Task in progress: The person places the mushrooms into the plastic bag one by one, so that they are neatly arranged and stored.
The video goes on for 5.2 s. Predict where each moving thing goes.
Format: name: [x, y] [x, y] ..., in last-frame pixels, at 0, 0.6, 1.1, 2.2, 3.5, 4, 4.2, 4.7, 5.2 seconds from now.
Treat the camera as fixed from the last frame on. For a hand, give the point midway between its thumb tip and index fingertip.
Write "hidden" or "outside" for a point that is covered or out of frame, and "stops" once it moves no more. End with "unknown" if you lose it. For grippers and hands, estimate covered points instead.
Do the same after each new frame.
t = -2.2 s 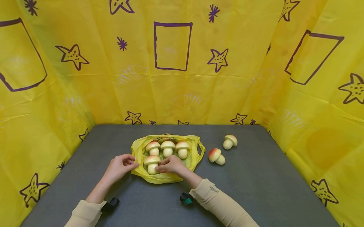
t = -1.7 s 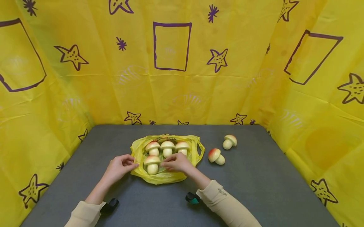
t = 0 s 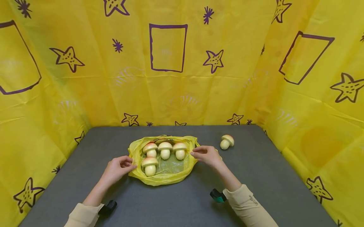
right hand: [190, 153] [201, 150] [211, 149] [218, 156] [214, 160] stops

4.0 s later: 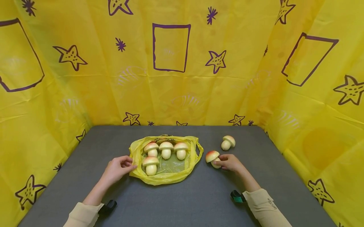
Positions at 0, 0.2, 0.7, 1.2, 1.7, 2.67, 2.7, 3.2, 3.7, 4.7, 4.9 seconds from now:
toy mushroom with red-tinted cap: [214, 159] [214, 159] [215, 158] [214, 155] [210, 154] [203, 152] [203, 152] [196, 151] [191, 150] [178, 151] [175, 151]
right hand: [214, 162] [214, 163] [215, 161] [214, 160] [210, 159] [202, 156] [202, 156] [196, 154] [191, 153] [178, 155] [175, 156]

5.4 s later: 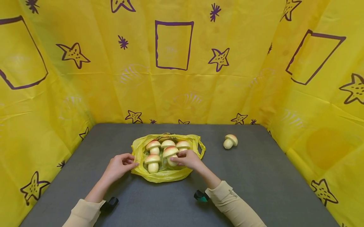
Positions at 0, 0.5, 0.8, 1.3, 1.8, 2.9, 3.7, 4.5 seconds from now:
toy mushroom with red-tinted cap: [171, 155] [169, 161] [169, 162] stops
right hand: [170, 161] [168, 167] [168, 168] [169, 170] [169, 169] [177, 162] [196, 150] [213, 144]

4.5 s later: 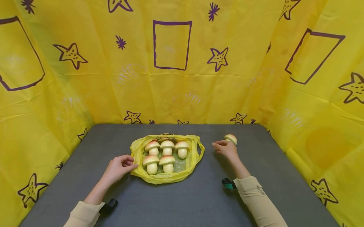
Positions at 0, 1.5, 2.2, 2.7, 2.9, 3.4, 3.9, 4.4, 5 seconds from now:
toy mushroom with pale orange cap: [230, 140] [230, 140] [230, 142] [229, 142] [229, 142] [230, 143] [229, 144] [226, 144] [220, 146]
right hand: [213, 144] [227, 149] [227, 146] [227, 147] [228, 147] [228, 148] [227, 149] [224, 150] [218, 152]

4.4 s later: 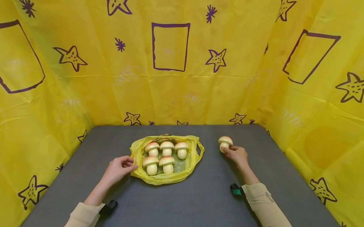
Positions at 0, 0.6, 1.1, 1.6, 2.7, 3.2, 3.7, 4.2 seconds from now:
toy mushroom with pale orange cap: [225, 144] [219, 146] [214, 148] [209, 149] [197, 152] [191, 153] [184, 156] [183, 160]
right hand: [224, 150] [217, 152] [212, 154] [207, 156] [195, 159] [189, 161] [183, 164] [182, 169]

